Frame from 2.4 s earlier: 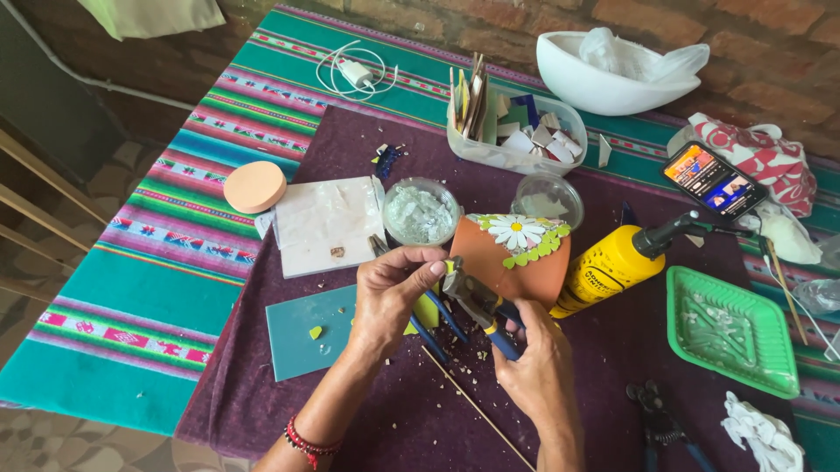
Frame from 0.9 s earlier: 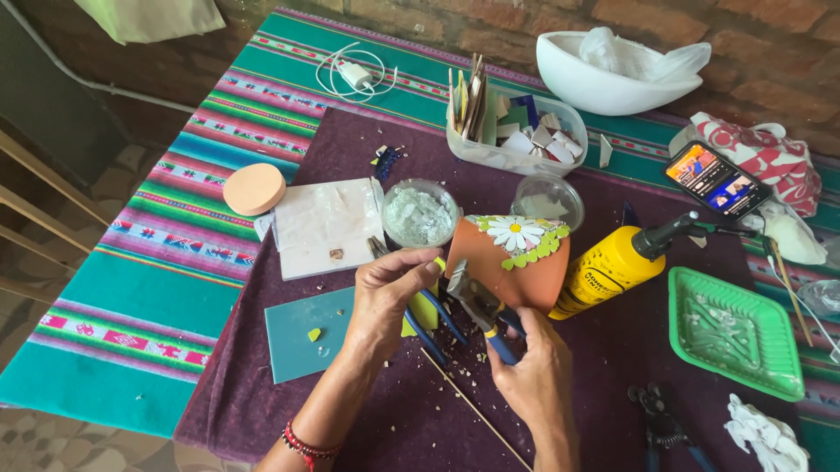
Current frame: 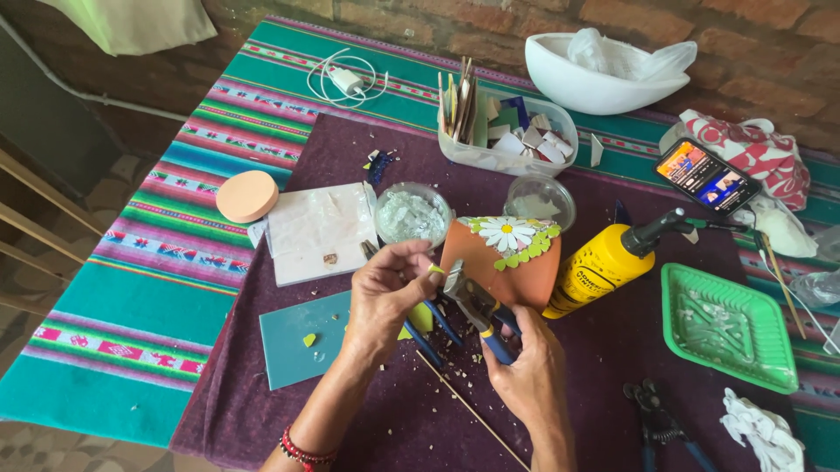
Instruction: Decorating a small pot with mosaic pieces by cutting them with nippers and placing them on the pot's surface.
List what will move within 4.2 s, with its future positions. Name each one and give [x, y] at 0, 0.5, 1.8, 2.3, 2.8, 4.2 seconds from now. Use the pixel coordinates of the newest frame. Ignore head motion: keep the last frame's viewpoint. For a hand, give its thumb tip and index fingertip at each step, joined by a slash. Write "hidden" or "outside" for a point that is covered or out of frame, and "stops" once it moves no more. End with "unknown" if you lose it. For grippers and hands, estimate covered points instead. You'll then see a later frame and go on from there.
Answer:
blue-handled tile nippers with yellow collars: [480, 309] [478, 314] [480, 319] [477, 315] [477, 296] [488, 286]
small lime-green tile piece: [436, 270] [446, 273] [447, 277] [442, 270] [449, 277] [424, 247]
left hand: [439, 275]/[430, 247] [440, 275]/[440, 264] [441, 277]/[444, 272] [436, 273]/[436, 243] [445, 274]/[451, 282] [418, 250]/[419, 243]
right hand: [485, 342]/[501, 319] [491, 347]/[503, 310] [479, 348]/[496, 337] [470, 342]/[493, 331] [465, 326]/[516, 289] [489, 324]/[506, 332]

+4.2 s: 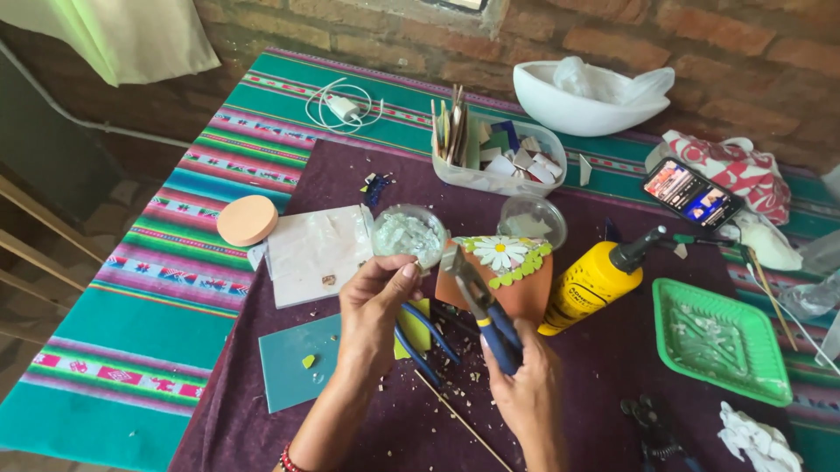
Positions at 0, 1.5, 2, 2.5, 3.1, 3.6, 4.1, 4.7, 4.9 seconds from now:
blue-handled tile nippers with yellow collars: [482, 304] [474, 323] [471, 323] [473, 317] [471, 321] [479, 316] [471, 322] [488, 319] [494, 312]
small lime-green tile piece: [419, 267] [428, 285] [428, 282] [419, 272] [425, 281] [415, 275] [426, 283] [427, 280] [418, 275]
left hand: [413, 270]/[413, 263] [407, 275]/[421, 258] [424, 285]/[421, 268] [412, 274]/[416, 268] [422, 283]/[424, 276] [410, 274]/[413, 266] [422, 283]/[420, 279] [424, 283]/[419, 276] [414, 279]/[407, 263]
right hand: [483, 342]/[500, 350] [486, 361]/[502, 343] [484, 361]/[501, 340] [487, 356]/[505, 334] [487, 358]/[504, 333] [488, 361]/[503, 342] [482, 360]/[505, 328] [492, 354]/[509, 363] [494, 351]/[511, 351]

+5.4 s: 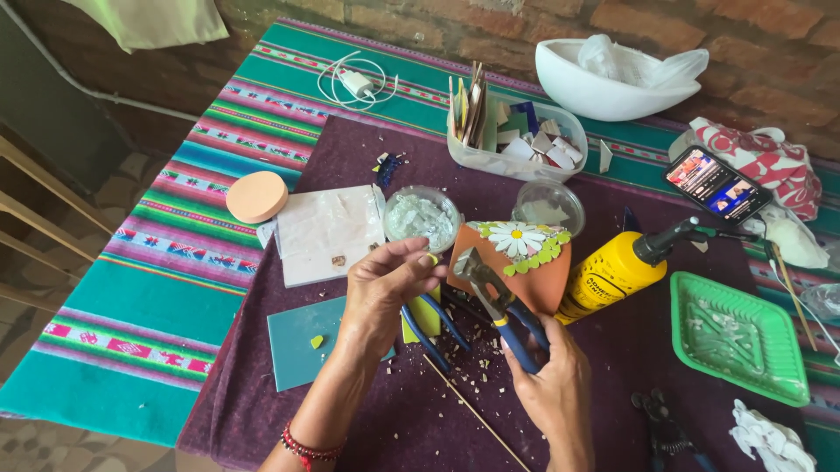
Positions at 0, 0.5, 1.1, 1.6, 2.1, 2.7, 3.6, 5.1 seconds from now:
small lime-green tile piece: [433, 258] [444, 268] [443, 270] [443, 272] [442, 267] [443, 270] stops
left hand: [428, 260]/[427, 243] [439, 270]/[442, 259] stops
right hand: [505, 345]/[524, 326] [500, 350]/[520, 322] [502, 350]/[517, 324] [502, 351]/[521, 351] [504, 354]/[520, 330] [500, 354]/[517, 327] [500, 351]/[516, 335] [503, 354]/[520, 333]

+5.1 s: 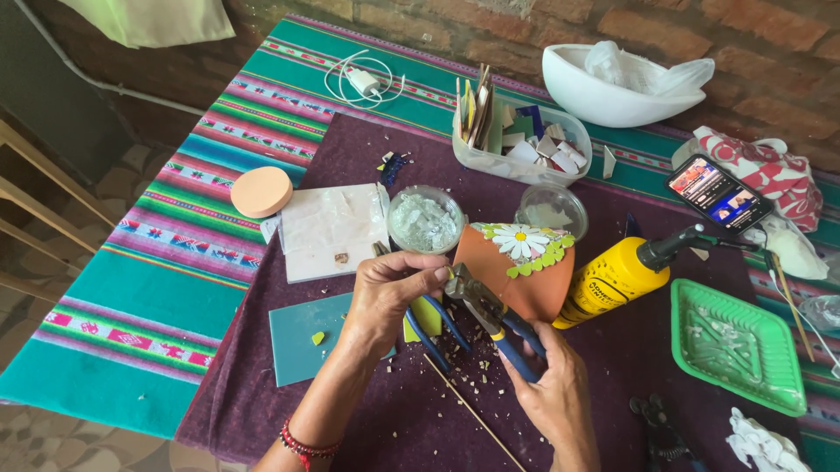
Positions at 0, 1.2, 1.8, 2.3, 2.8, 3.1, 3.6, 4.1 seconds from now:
blue-handled tile nippers with yellow collars: [492, 316] [511, 304] [506, 307] [504, 310] [504, 312] [504, 314] [516, 299] [514, 301]
right hand: [504, 356]/[522, 335] [539, 348]/[552, 308] [527, 347]/[540, 310] [524, 349]/[537, 328] [522, 355]/[538, 329] [526, 348]/[544, 338] [526, 335]/[543, 334] [523, 336]/[541, 333]

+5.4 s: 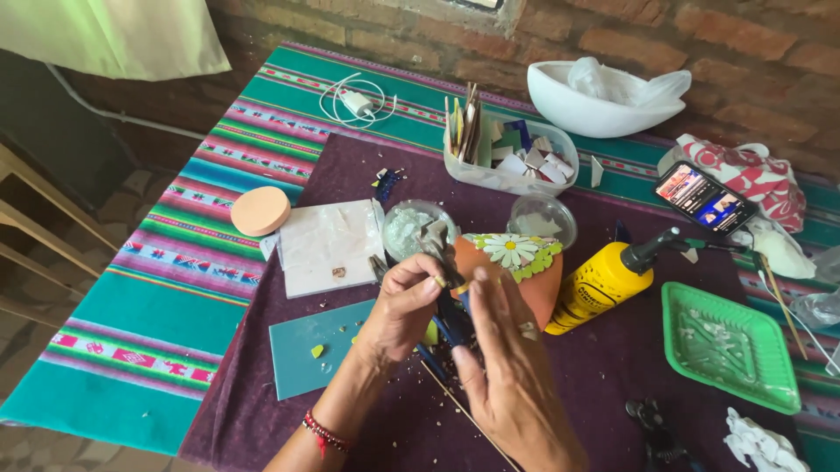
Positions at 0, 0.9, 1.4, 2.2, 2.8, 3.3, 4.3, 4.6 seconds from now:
blue-handled tile nippers with yellow collars: [454, 283] [461, 316] [485, 312] [478, 315] [479, 319] stops
small lime-green tile piece: [440, 279] [442, 325] [434, 269] [440, 275] stops
left hand: [441, 284]/[440, 281] [443, 325]/[439, 318] [431, 275]/[427, 272] [437, 278]/[437, 274] stops
right hand: [451, 349]/[473, 281] [453, 348]/[461, 324] [481, 330]/[497, 316] [475, 335]/[489, 307] [477, 337]/[488, 314] [476, 339]/[483, 328] [479, 345]/[493, 351] [479, 345]/[489, 349]

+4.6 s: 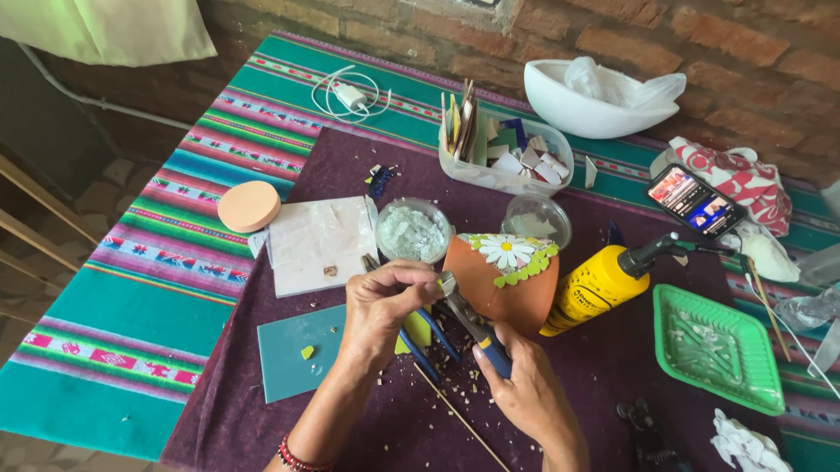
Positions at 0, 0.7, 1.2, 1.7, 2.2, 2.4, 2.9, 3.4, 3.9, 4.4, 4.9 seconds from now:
blue-handled tile nippers with yellow collars: [474, 326] [477, 330] [474, 325] [475, 326] [474, 325] [474, 326] [479, 326] [490, 319] [490, 320] [479, 327] [477, 326]
left hand: [437, 285]/[434, 282] [437, 289]/[434, 280] [439, 285]/[433, 280] [437, 284]/[434, 276] [439, 285]/[437, 282] [439, 285]/[437, 281] [436, 285]/[434, 280] [436, 281]/[436, 266] [434, 278]/[435, 263] [438, 281]/[439, 275] [437, 280]/[439, 275]
right hand: [475, 349]/[485, 353] [474, 351]/[486, 370] [473, 348]/[480, 340] [472, 350]/[475, 352] [474, 350]/[480, 328] [474, 351]/[490, 356] [476, 350]/[485, 363] [481, 346]/[481, 347] [481, 347]/[485, 349] [475, 353]/[488, 353] [474, 354]/[486, 357]

